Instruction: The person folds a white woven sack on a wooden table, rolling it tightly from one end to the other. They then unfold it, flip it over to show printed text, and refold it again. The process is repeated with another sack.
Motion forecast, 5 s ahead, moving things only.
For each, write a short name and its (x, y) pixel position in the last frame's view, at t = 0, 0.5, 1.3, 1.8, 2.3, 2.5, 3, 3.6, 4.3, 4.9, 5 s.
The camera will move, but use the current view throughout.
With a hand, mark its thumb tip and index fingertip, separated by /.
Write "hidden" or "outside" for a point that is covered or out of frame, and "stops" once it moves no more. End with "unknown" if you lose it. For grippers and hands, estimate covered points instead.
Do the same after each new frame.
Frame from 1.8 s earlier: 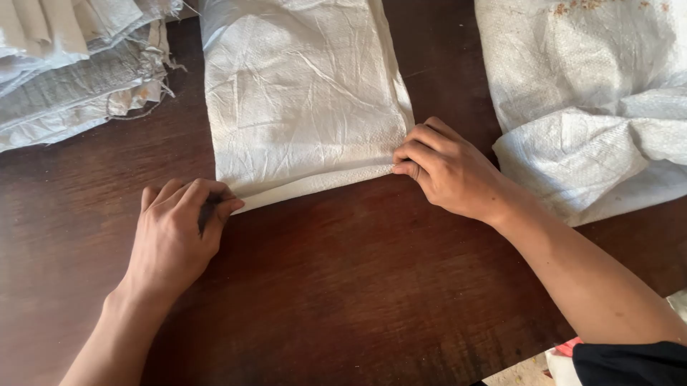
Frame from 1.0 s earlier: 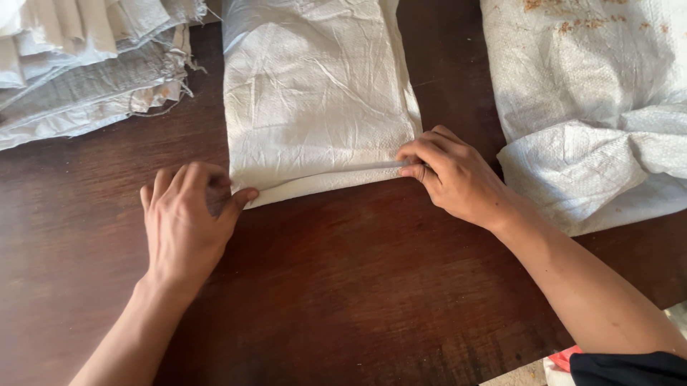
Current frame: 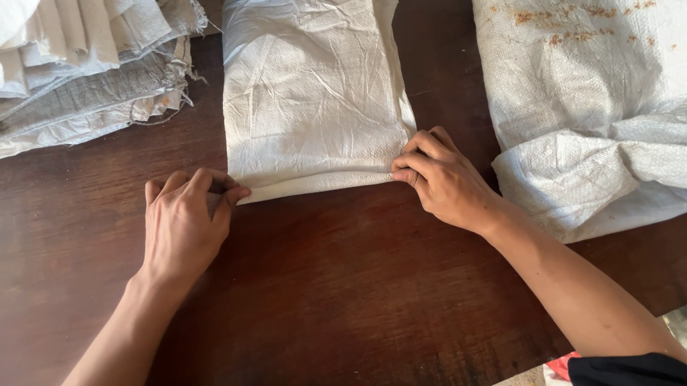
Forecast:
left hand: (244, 191)/(227, 192) (250, 186)/(227, 184) (236, 188)/(224, 187) (235, 181)/(224, 182) (241, 181)/(218, 171) (244, 188)/(232, 178) (237, 184)/(229, 182) (233, 175)/(220, 180) (240, 187)/(228, 186) (233, 187)/(217, 197) (231, 184)/(213, 195)
right hand: (395, 178)/(397, 171) (394, 168)/(394, 158) (393, 170)/(394, 163) (396, 165)/(395, 161) (391, 166)/(392, 159) (395, 165)/(394, 159) (388, 164)/(392, 152) (389, 167)/(387, 157) (394, 166)/(390, 157) stops

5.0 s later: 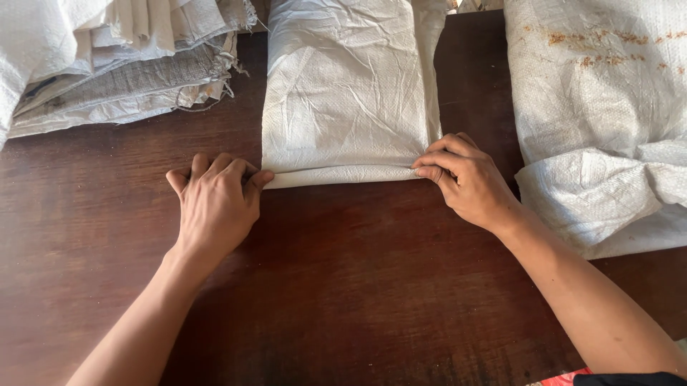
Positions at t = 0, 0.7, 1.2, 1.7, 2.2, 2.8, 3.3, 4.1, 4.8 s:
left hand: (264, 177)/(246, 186) (269, 194)/(264, 175) (268, 168)/(254, 167) (272, 162)/(264, 154) (269, 164)/(263, 157) (273, 161)/(256, 168) (277, 162)/(255, 154) (265, 166)/(261, 163) (273, 161)/(256, 157)
right hand: (418, 174)/(418, 168) (419, 163)/(418, 165) (410, 182)/(416, 165) (416, 157)/(415, 153) (412, 159)/(411, 151) (418, 164)/(414, 148) (415, 164)/(416, 154) (407, 171)/(410, 152) (420, 159)/(412, 155)

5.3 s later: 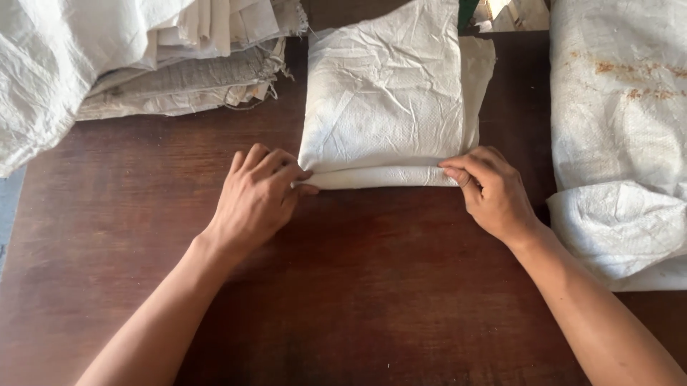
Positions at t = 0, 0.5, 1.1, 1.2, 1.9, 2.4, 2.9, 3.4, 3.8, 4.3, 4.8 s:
folded white woven sack: (391, 105) (392, 105) (395, 108) (398, 112) (392, 115) (392, 109) (395, 114) (402, 128) (396, 125) (402, 127) (387, 137)
left hand: (307, 189)/(307, 168) (302, 158)/(283, 149) (308, 185)/(299, 172) (312, 196)/(305, 177) (315, 199)/(313, 174) (309, 168)/(291, 163) (315, 202)/(300, 173) (302, 196)/(303, 168) (320, 205)/(319, 171) (311, 210)/(320, 192) (346, 266)/(365, 227)
right hand: (447, 170)/(444, 164) (435, 188)/(441, 170) (443, 176)/(445, 162) (451, 174)/(448, 163) (438, 173)/(447, 135) (435, 189)/(439, 171) (439, 201)/(451, 163) (411, 250)/(430, 219) (466, 244)/(419, 189) (476, 211)/(429, 163) (388, 319)/(364, 227)

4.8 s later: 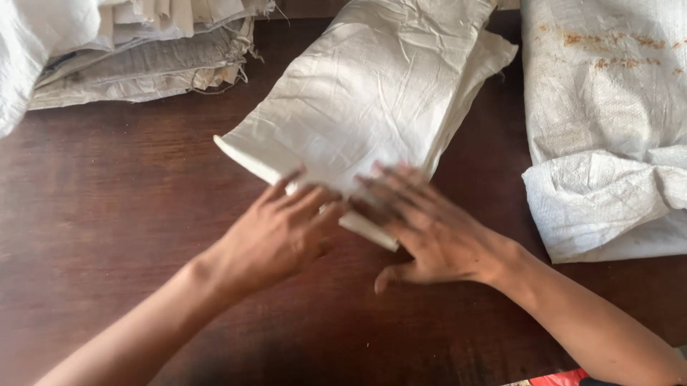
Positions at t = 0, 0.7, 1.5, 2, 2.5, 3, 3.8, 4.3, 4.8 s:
folded white woven sack: (370, 113) (329, 160) (343, 153) (340, 156) (329, 154) (337, 157) (382, 96) stops
left hand: (333, 242)/(351, 203) (246, 254)/(233, 238) (303, 221)/(273, 149) (295, 253)/(255, 162) (276, 254)/(257, 162) (213, 156)/(210, 153) (317, 198)/(323, 181) (313, 196)/(320, 181) (315, 179)/(305, 174)
right hand: (375, 289)/(349, 201) (418, 164)/(435, 134) (362, 95)/(363, 59) (377, 94)/(384, 56) (392, 88)/(395, 54) (386, 224)/(385, 217) (432, 201)/(422, 179) (431, 198)/(425, 191) (440, 192)/(436, 183)

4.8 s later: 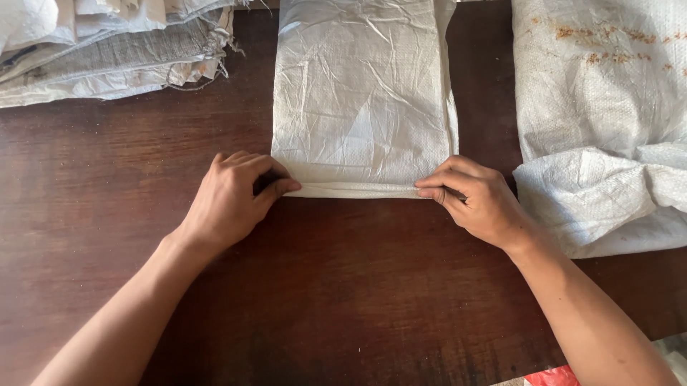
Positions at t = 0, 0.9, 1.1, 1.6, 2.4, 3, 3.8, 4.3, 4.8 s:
left hand: (293, 184)/(283, 179) (292, 186)/(283, 179) (294, 183)/(282, 177) (290, 186)/(285, 176) (312, 192)/(308, 187) (303, 184)/(297, 173) (268, 199)/(263, 186) (269, 178)/(253, 185) (281, 181)/(253, 184)
right hand: (426, 193)/(421, 185) (434, 184)/(433, 167) (435, 181)/(434, 174) (420, 213)/(425, 172) (416, 188)/(413, 182) (414, 199)/(414, 193) (420, 207)/(422, 195) (434, 188)/(429, 187) (424, 188)/(432, 176)

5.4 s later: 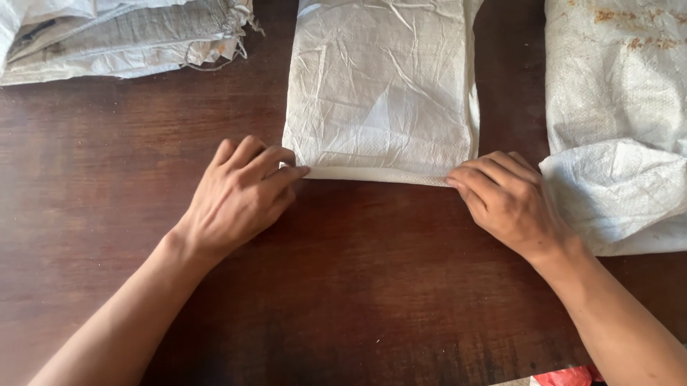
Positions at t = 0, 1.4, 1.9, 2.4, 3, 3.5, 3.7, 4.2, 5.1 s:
folded white woven sack: (383, 86) (388, 78) (392, 80) (388, 78) (390, 78) (390, 74) (394, 69) stops
left hand: (293, 189)/(299, 167) (292, 155)/(284, 147) (292, 155)/(281, 150) (294, 145)/(270, 149) (293, 159)/(293, 142) (302, 140)/(285, 146) (305, 132)/(283, 129) (298, 164)/(292, 145) (299, 144)/(285, 153)
right hand: (455, 176)/(457, 174) (458, 178)/(459, 166) (461, 170)/(461, 163) (455, 169)/(458, 161) (455, 169)/(458, 159) (459, 159)/(461, 158) (457, 157)/(459, 153) (452, 167)/(455, 155) (459, 154)/(461, 152)

